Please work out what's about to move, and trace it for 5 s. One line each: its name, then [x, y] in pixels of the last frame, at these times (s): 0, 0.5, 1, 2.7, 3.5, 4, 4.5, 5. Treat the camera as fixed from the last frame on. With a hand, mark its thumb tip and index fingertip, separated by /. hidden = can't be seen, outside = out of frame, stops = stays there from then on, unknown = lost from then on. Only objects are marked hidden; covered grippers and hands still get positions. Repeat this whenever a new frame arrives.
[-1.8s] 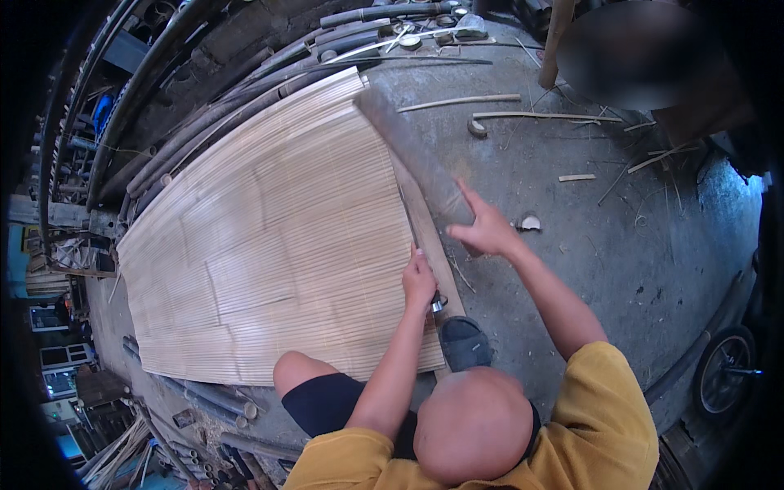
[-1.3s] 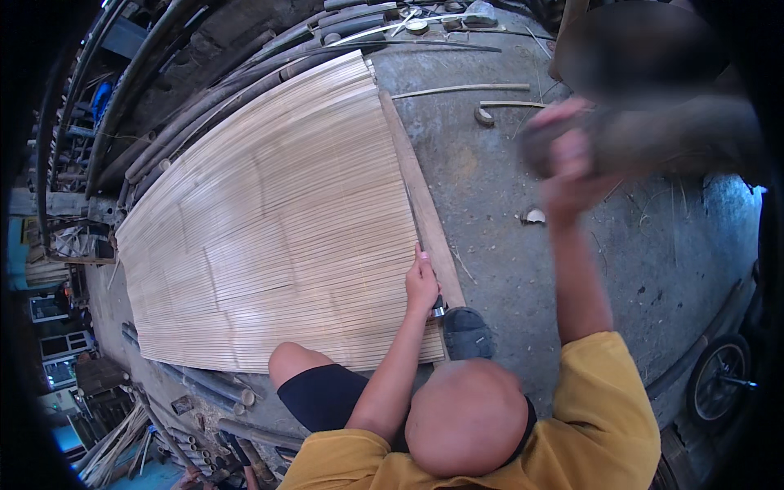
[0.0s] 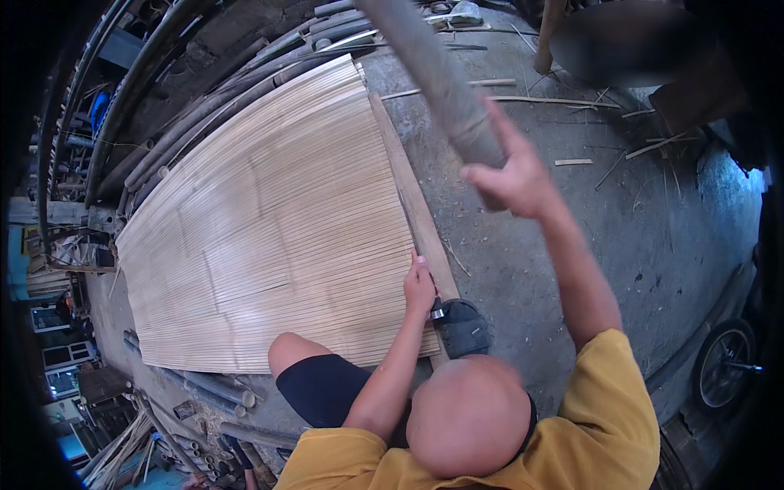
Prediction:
thick bamboo stick: [435, 80] [431, 195] [553, 78] [426, 198] [657, 176] [423, 105] [428, 214] [475, 102]
long knife with black handle: [418, 255] [419, 257] [419, 266] [422, 271] [423, 283] [426, 275] [425, 289] [426, 291]
left hand: [426, 258]/[418, 249] [421, 257]/[421, 249] [422, 267]/[419, 259] [430, 281]/[426, 272] [427, 290]/[424, 280] [434, 290]/[422, 276] [428, 284]/[441, 303] [436, 302]/[424, 287]
right hand: [474, 170]/[488, 92] [465, 239]/[462, 191] [523, 141]/[539, 60] [469, 262]/[470, 220] [516, 213]/[553, 139] [459, 204]/[480, 140] [472, 279]/[475, 233] [489, 212]/[500, 143]

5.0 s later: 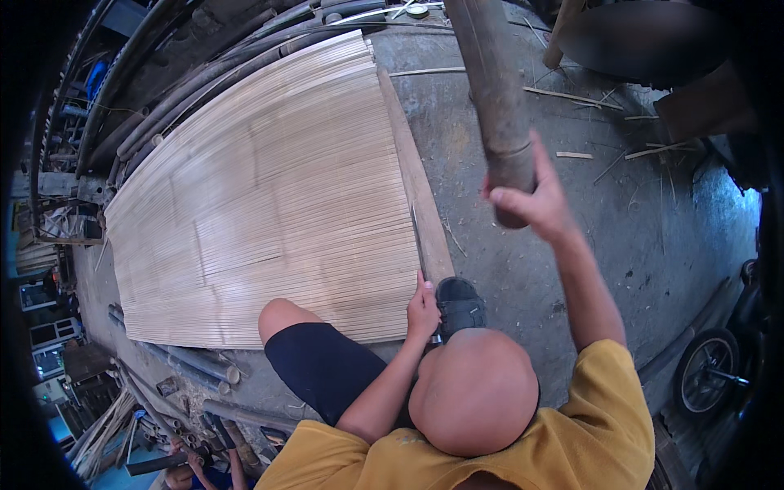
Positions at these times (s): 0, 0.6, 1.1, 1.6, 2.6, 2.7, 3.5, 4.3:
thick bamboo stick: [496, 86] [436, 194] [648, 120] [392, 126] [408, 213] [414, 189] [438, 238] [477, 181]
long knife with black handle: [423, 272] [426, 276] [425, 286] [424, 286] [424, 290] [424, 286] [431, 299] [314, 228]
left hand: [432, 284]/[420, 268] [430, 283]/[424, 273] [430, 299]/[422, 287] [430, 299]/[422, 286] [429, 298]/[426, 286] [428, 297]/[424, 285] [437, 308]/[429, 296] [293, 234]/[322, 245]
right hand: [502, 192]/[515, 128] [475, 261]/[486, 217] [566, 169]/[578, 109] [477, 227]/[483, 160] [469, 269]/[473, 225] [462, 261]/[471, 214] [480, 294]/[490, 251] [486, 233]/[506, 206]

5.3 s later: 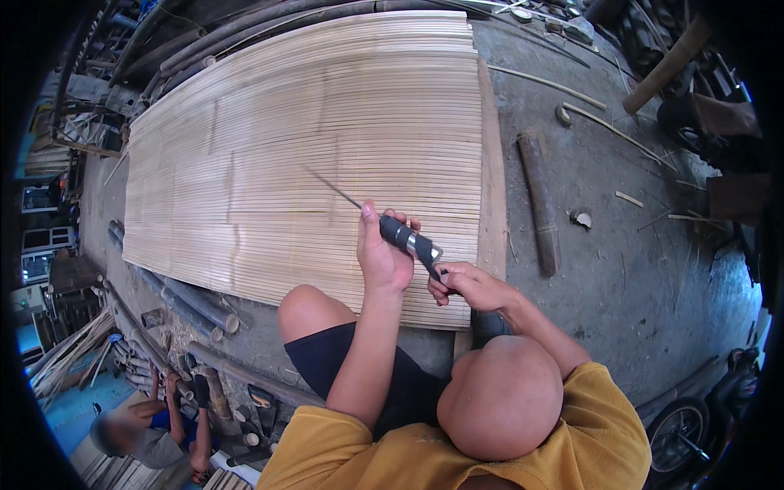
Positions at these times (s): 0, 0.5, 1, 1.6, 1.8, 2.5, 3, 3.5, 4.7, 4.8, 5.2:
long knife with black handle: [374, 216] [378, 213] [387, 223] [399, 252] [429, 265] [442, 249] [425, 246] [459, 287] [436, 263] [440, 264] [442, 269]
black rubber strip: [435, 271] [440, 210] [441, 225] [462, 240] [480, 220] [478, 213] [478, 217] [500, 240] [491, 253] [509, 249] [524, 248]
left hand: [362, 208]/[372, 200] [379, 209]/[382, 201] [402, 222]/[401, 217] [478, 276]/[451, 239] [479, 263]/[471, 237] [457, 212]/[462, 213] [438, 189]/[452, 212] [495, 255]/[489, 279] [469, 222]/[473, 230] [470, 220]/[480, 225] [472, 221]/[484, 235]
right hand: [437, 276]/[441, 291] [458, 172]/[458, 186] [442, 207]/[445, 214] [461, 217]/[468, 220] [487, 200]/[482, 217] [469, 220]/[472, 205] [505, 228]/[507, 234] [497, 227]/[507, 220] [482, 246]/[476, 232] [492, 249]/[486, 233] [500, 251]/[496, 237]

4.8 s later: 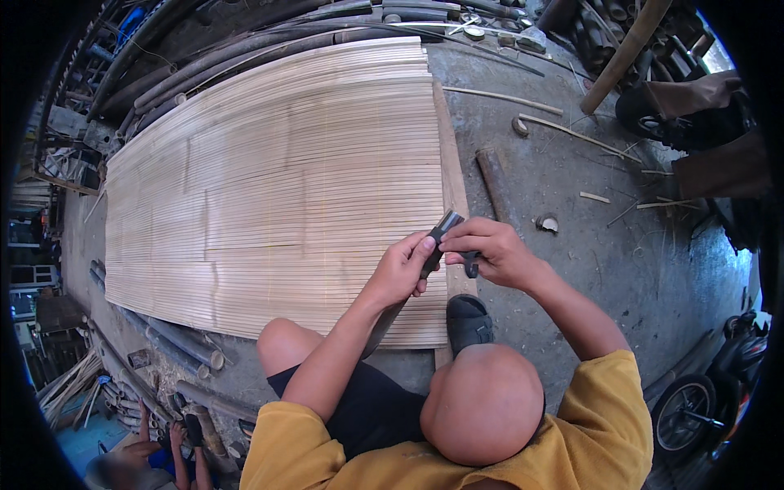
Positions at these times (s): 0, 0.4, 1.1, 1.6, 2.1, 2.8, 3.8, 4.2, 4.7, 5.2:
long knife with black handle: [407, 284] [409, 289] [407, 287] [403, 291] [407, 295] [425, 329] [412, 292] [406, 298] [416, 292] [414, 291]
black rubber strip: [470, 262] [485, 260] [422, 218] [442, 250] [455, 251] [444, 270] [448, 239] [447, 240] [463, 246] [458, 246]
left hand: [431, 239]/[443, 243] [432, 240]/[447, 253] [427, 237]/[434, 252] [422, 237]/[434, 255] [418, 235]/[435, 256] [455, 281]/[465, 304] [438, 246]/[444, 237] [436, 245]/[437, 242] [447, 243]/[446, 250] [437, 231]/[447, 250]
right hand: [454, 265]/[445, 250] [461, 265]/[456, 253] [449, 250]/[448, 227] [458, 262]/[470, 263] [486, 259]/[487, 261] [445, 263]/[448, 249] [450, 245]/[455, 234] [456, 249]/[460, 245] [474, 257]/[477, 258] [491, 259]/[491, 258]

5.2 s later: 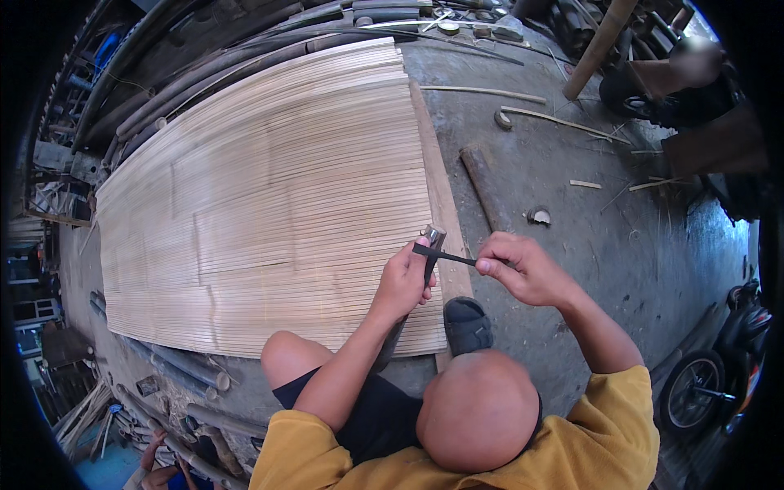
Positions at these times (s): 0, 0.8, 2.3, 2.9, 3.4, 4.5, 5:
long knife with black handle: [408, 303] [399, 304] [414, 312] [430, 316] [427, 320] [434, 307] [421, 296]
black rubber strip: [447, 256] [440, 264] [434, 265] [433, 265] [426, 269] [425, 263] [421, 256]
left hand: [425, 241]/[437, 257] [431, 281]/[439, 287] [436, 260]/[437, 241] [433, 263]/[442, 259] [426, 265]/[427, 256] [422, 268]/[436, 247] [421, 257]/[410, 237]
right hand: [482, 267]/[482, 265] [455, 256]/[445, 253] [445, 265]/[445, 257] [443, 269]/[444, 260] [440, 282]/[435, 264] [439, 274]/[433, 257] [437, 262]/[436, 252]

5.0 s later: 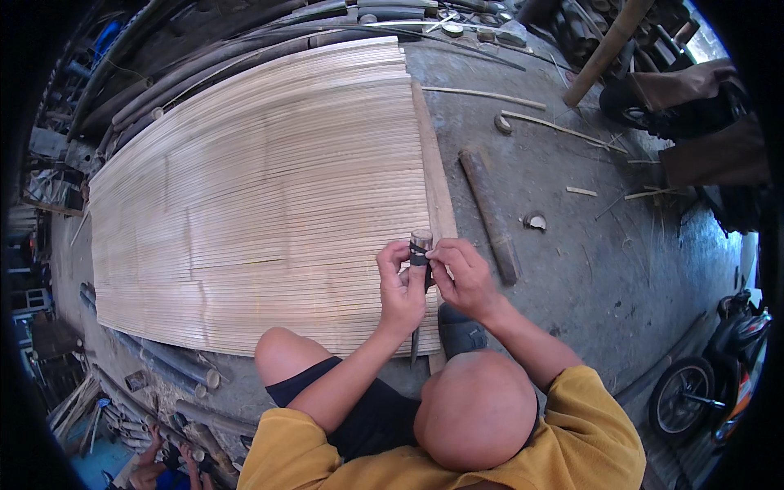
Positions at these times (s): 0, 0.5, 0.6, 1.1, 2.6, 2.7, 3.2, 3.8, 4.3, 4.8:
long knife with black handle: [418, 298] [413, 273] [415, 274] [418, 274] [428, 307] [428, 307] [428, 300] [425, 302] [415, 307] [420, 306]
left hand: [419, 259]/[408, 238] [424, 260]/[424, 247] [427, 259]/[428, 248] [427, 260]/[427, 250] [430, 270]/[424, 253] [430, 273]/[425, 253] [430, 271]/[426, 251] [425, 257]/[422, 240] [415, 254]/[423, 235] [414, 253]/[409, 242]

